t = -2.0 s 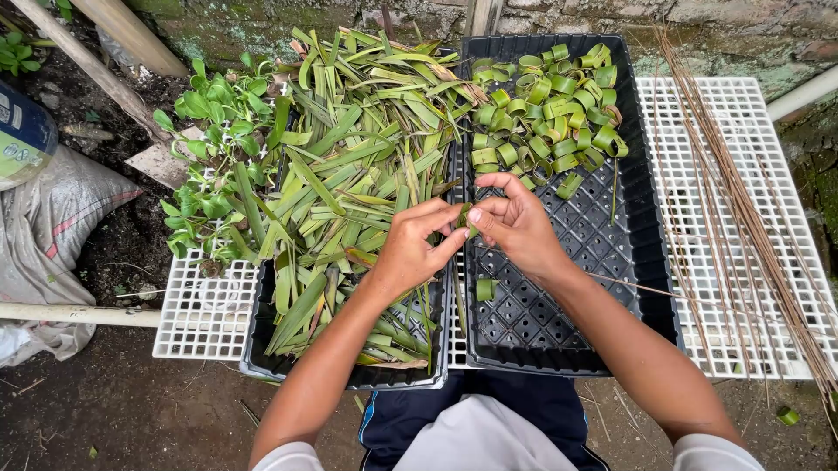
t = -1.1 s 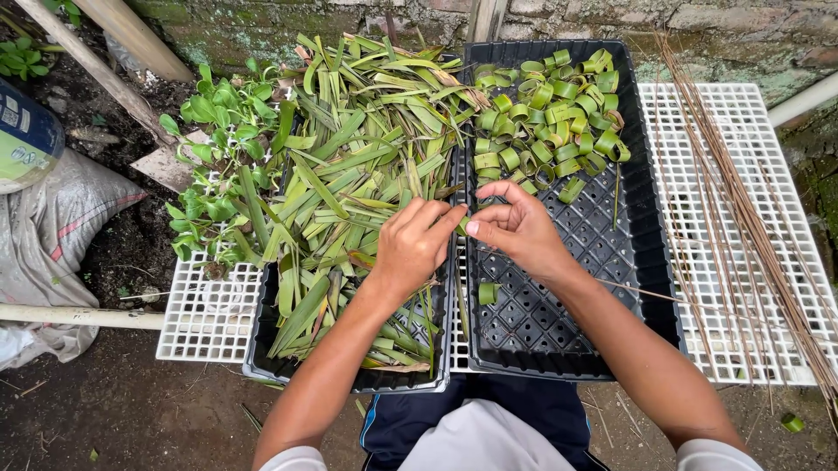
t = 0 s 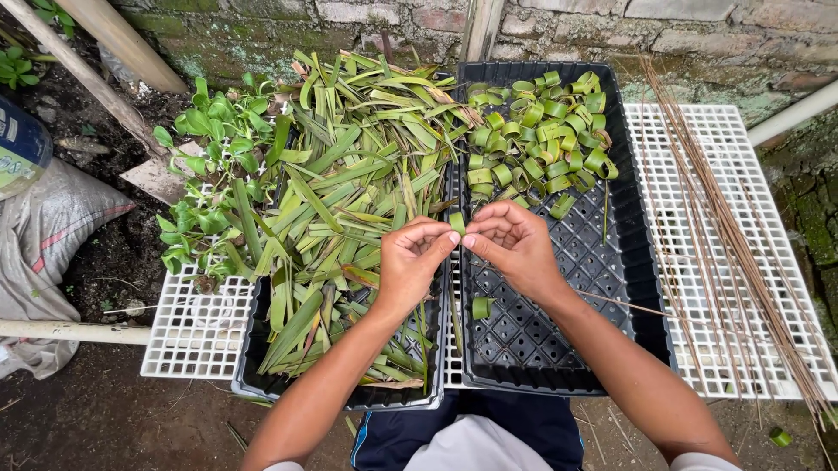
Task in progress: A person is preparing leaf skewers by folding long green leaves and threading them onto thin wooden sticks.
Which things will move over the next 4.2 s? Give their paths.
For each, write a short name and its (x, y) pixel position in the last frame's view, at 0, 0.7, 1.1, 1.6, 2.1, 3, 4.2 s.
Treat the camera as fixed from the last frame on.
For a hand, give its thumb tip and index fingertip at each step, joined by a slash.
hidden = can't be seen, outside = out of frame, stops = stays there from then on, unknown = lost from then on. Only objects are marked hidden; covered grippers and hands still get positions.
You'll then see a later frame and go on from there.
folded green leaf ring: (457, 224) (461, 224) (449, 217) (471, 233) (468, 228) (447, 209) (452, 218)
small rolled leaf ring: (481, 307) (481, 307) (481, 307) (485, 307) (529, 206) hidden hidden
thin wooden stick: (593, 297) (593, 297) (593, 297) (593, 297) (593, 297) (589, 265) (592, 278)
left hand: (458, 235)/(457, 224) (464, 237)/(464, 227) (449, 228)/(454, 223) (472, 242)/(476, 236) (464, 238)/(469, 230) (448, 222)/(448, 204) (451, 230)/(451, 214)
right hand: (464, 239)/(473, 216) (469, 240)/(479, 215) (480, 251)/(478, 236) (481, 314)/(486, 289) (521, 221)/(518, 180) (473, 224)/(462, 217) (470, 233)/(468, 234)

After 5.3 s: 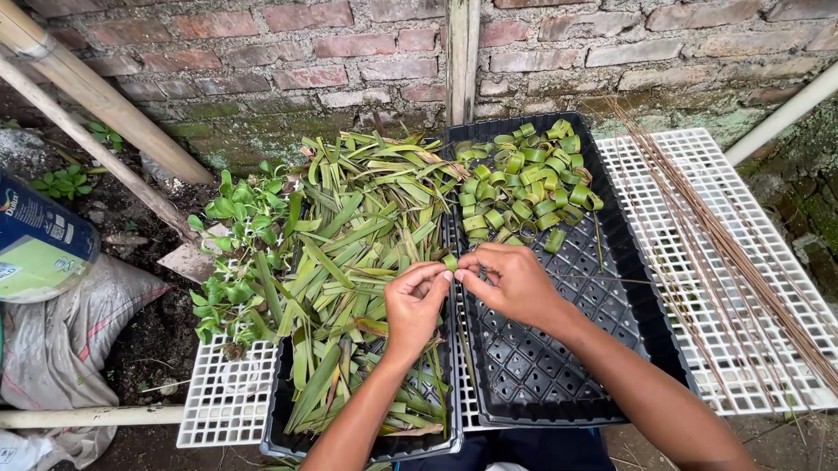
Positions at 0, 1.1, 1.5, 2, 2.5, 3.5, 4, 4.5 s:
folded green leaf ring: (450, 263) (455, 274) (458, 272) (446, 270) (436, 288) hidden hidden hidden
thin wooden stick: (566, 276) (558, 264) (562, 265) (553, 283) (577, 268) (598, 290) (592, 305) (579, 315)
left hand: (447, 274)/(448, 266) (446, 279)/(455, 272) (456, 282)/(460, 272) (448, 280)/(452, 276) (439, 293)/(445, 287) (335, 251)/(326, 229) (309, 247)/(310, 232) (350, 246)/(348, 241)
right hand: (461, 273)/(461, 274) (469, 273)/(466, 278) (471, 276)/(467, 279) (481, 279)/(475, 278) (490, 273)/(480, 275) (522, 327)/(524, 332) (523, 333)/(525, 335) (508, 318)/(513, 313)

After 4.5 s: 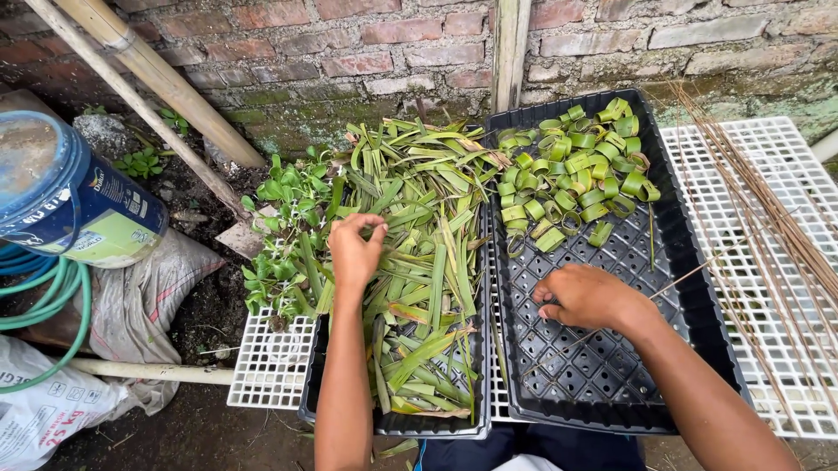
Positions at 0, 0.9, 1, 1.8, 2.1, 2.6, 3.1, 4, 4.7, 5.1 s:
yellow-edged green leaf strip: hidden hidden hidden hidden hidden (401, 192) (437, 236) (408, 240) (467, 238) (488, 252)
long narrow green leaf strip: hidden (397, 270) (411, 305) (411, 305) (411, 305) (411, 305) hidden hidden hidden hidden
left hand: (385, 231)/(384, 227) (395, 237)/(390, 229) (361, 234)/(367, 227) (366, 223)/(370, 218) (388, 230)/(384, 218) (395, 226)/(398, 226) (421, 255)/(428, 257) (401, 223)/(408, 226) (461, 210)/(467, 213) (482, 250)/(488, 235)
right hand: (540, 313)/(545, 307) (485, 301)/(476, 290) (485, 300)/(480, 296) (488, 301)/(490, 303) (486, 306)/(490, 308) (486, 302)/(487, 300) (440, 238)/(441, 236) (440, 250)/(435, 258) (488, 275)/(472, 275) (491, 282)/(478, 280)

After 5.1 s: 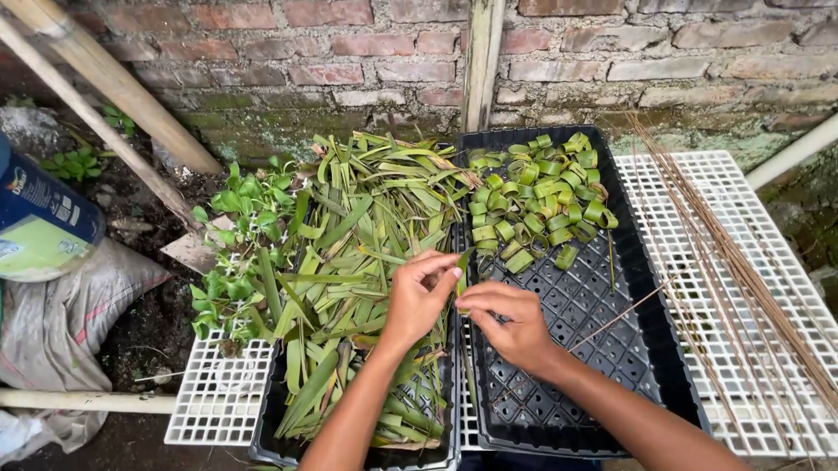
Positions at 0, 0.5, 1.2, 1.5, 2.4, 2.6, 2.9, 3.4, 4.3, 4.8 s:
thin wooden stick: (589, 338) (589, 338) (589, 338) (589, 338) (589, 338) (589, 338) (589, 338) (589, 338) (585, 333) (574, 291)
yellow-edged green leaf strip: (462, 276) (471, 286) (478, 298) (475, 290) (477, 274) (477, 273) (475, 275) (473, 276) (469, 273) (464, 274)
left hand: (456, 273)/(462, 258) (461, 272)/(471, 264) (456, 283)/(473, 283) (458, 282)/(470, 275) (476, 290)/(477, 292) (476, 289)/(479, 290) (478, 290)/(478, 290) (480, 293)/(479, 281) (472, 286)/(473, 277) (465, 288)/(466, 276)
right hand: (465, 307)/(453, 305) (474, 297)/(487, 258) (490, 295)/(491, 265) (483, 302)/(497, 271) (483, 287)/(500, 254) (484, 289)/(500, 254) (483, 289)/(496, 256) (480, 290)/(497, 259) (517, 381)/(520, 384) (480, 287)/(472, 281)

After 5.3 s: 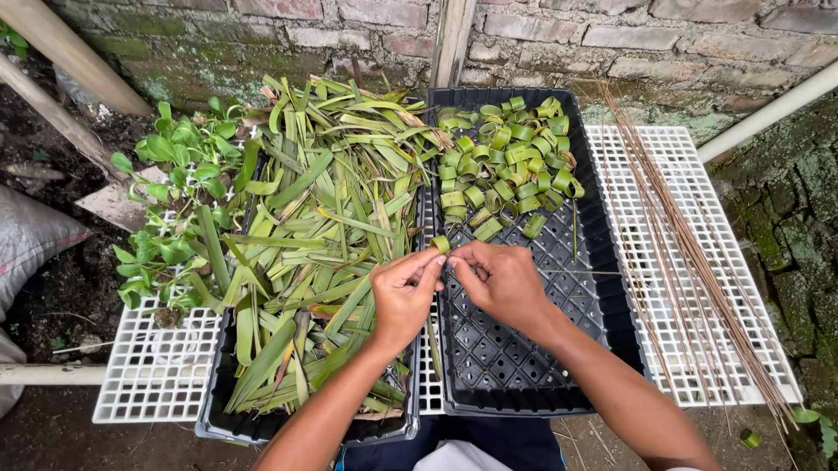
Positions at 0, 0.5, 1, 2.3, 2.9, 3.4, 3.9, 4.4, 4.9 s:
thin wooden stick: (547, 271) (554, 278) (554, 287) (553, 289) (553, 266) (566, 277) (555, 259) stops
yellow-edged green leaf strip: (441, 245) (447, 251) (452, 255) (451, 253) (447, 235) (451, 245) (454, 262) (455, 261) (453, 268)
left hand: (438, 259)/(445, 249) (441, 265)/(450, 260) (444, 265)/(457, 262) (449, 265)/(457, 256) (438, 253)/(445, 237) (442, 253)/(446, 246) (448, 267)/(450, 257) (447, 267)/(454, 262) (446, 273)/(452, 271)
right hand: (458, 261)/(452, 263) (457, 264)/(451, 269) (460, 265)/(456, 275) (463, 267)/(457, 269) (465, 245)/(453, 241) (470, 254)/(454, 252) (464, 268)/(458, 265) (465, 267)/(460, 267) (463, 271)/(455, 273)

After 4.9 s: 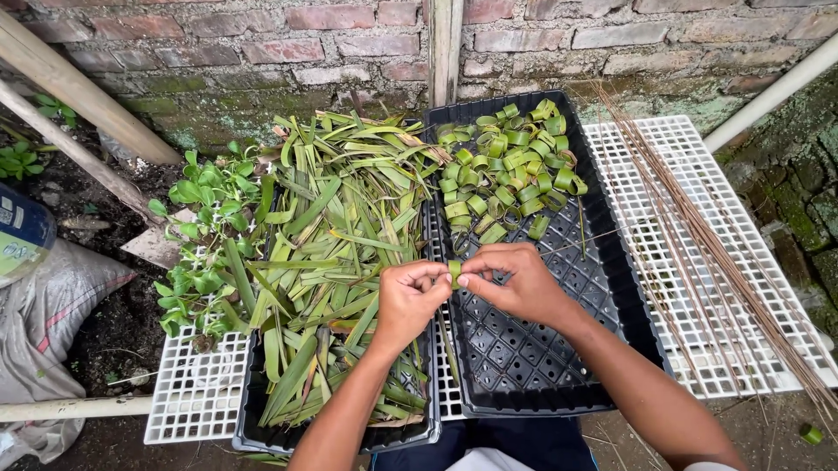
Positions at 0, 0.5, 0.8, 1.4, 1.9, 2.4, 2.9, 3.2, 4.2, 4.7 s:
thin wooden stick: (547, 255) (546, 252) (557, 262) (558, 270) (559, 288) (540, 263) (576, 255) (575, 263) (566, 303) (567, 311)
yellow-edged green leaf strip: (454, 273) (456, 273) (458, 259) (455, 260) (434, 255) (439, 254) (475, 272) (474, 263) hidden hidden
left hand: (450, 279)/(455, 277) (450, 277)/(460, 276) (453, 279)/(457, 257) (454, 275)/(458, 265) (432, 263)/(437, 255) (439, 266)/(442, 261) (471, 287)/(474, 273) (453, 279)/(455, 252) (260, 254)/(257, 256) (319, 255)/(310, 259)
right hand: (464, 276)/(457, 278) (468, 266)/(461, 273) (472, 261)/(464, 265) (467, 268)/(459, 269) (482, 272)/(477, 280) (485, 262)/(486, 270) (516, 242)/(528, 247) (528, 255)/(519, 254) (516, 349)/(526, 358) (508, 344)/(510, 352)

